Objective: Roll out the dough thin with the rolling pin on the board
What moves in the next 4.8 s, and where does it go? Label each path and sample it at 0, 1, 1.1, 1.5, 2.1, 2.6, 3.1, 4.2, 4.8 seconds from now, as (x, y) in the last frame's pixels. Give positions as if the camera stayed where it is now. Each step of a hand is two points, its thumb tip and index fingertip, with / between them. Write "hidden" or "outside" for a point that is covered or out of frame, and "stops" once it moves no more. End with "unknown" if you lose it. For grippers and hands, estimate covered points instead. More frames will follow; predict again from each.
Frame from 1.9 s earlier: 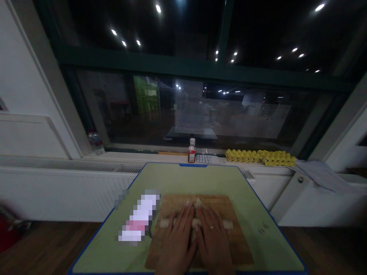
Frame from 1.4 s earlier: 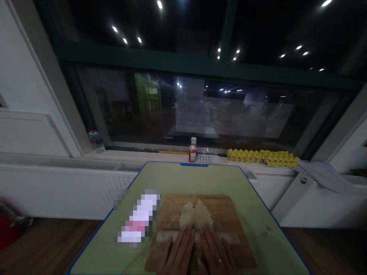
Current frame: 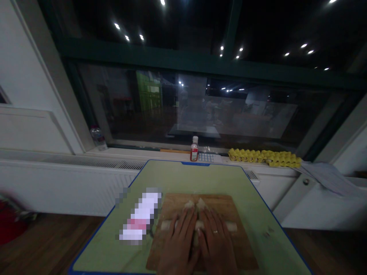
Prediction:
left hand: (192, 240)/(197, 214) (188, 250)/(197, 226) (188, 250)/(197, 226) (194, 224)/(197, 203) (193, 238)/(197, 212) (190, 249)/(197, 225) (194, 229)/(197, 206) (194, 241)/(197, 214) (195, 235)/(197, 209)
right hand: (200, 231)/(200, 213) (201, 243)/(202, 223) (201, 244)/(203, 223) (203, 216)/(200, 203) (203, 229)/(201, 211) (203, 241)/(204, 221) (203, 219)/(201, 204) (203, 231)/(203, 212) (203, 225)/(201, 208)

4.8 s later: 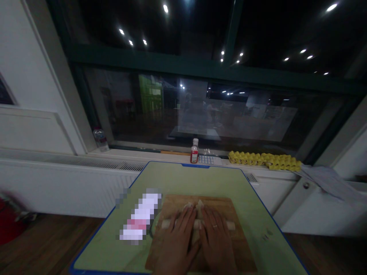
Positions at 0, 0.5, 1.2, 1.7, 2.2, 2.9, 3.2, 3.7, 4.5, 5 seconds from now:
wooden rolling pin: (198, 225) (199, 230) (199, 224) (199, 233) (199, 239) (199, 227) (199, 231) (198, 234) (197, 238) (197, 239)
left hand: (194, 237)/(196, 210) (191, 251)/(197, 224) (194, 232)/(196, 208) (188, 254)/(197, 229) (182, 261)/(198, 242) (191, 244)/(199, 217) (190, 251)/(201, 224) (188, 258)/(202, 230) (180, 262)/(184, 232) (178, 258)/(186, 235)
right hand: (203, 227)/(201, 210) (202, 241)/(202, 220) (202, 223)/(201, 207) (202, 247)/(202, 226) (204, 257)/(206, 235) (200, 235)/(201, 217) (200, 245)/(201, 223) (200, 251)/(204, 228) (214, 246)/(216, 225) (188, 255)/(197, 233)

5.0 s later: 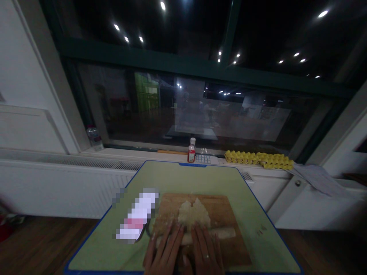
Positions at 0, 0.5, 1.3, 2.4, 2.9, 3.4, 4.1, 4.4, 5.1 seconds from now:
wooden rolling pin: (194, 237) (195, 239) (193, 222) (194, 214) (196, 229) stops
left hand: (175, 256)/(184, 233) (186, 268)/(187, 234) (181, 229)/(183, 207) (186, 212)/(185, 197) (185, 250)/(185, 221) (186, 241)/(184, 215) stops
right hand: (185, 252)/(194, 231) (207, 251)/(210, 230) (209, 222)/(208, 207) (207, 204)/(203, 199) (208, 236)/(211, 216) (207, 231)/(209, 212) (203, 233)/(209, 213) (202, 235)/(209, 214) (205, 232)/(208, 214)

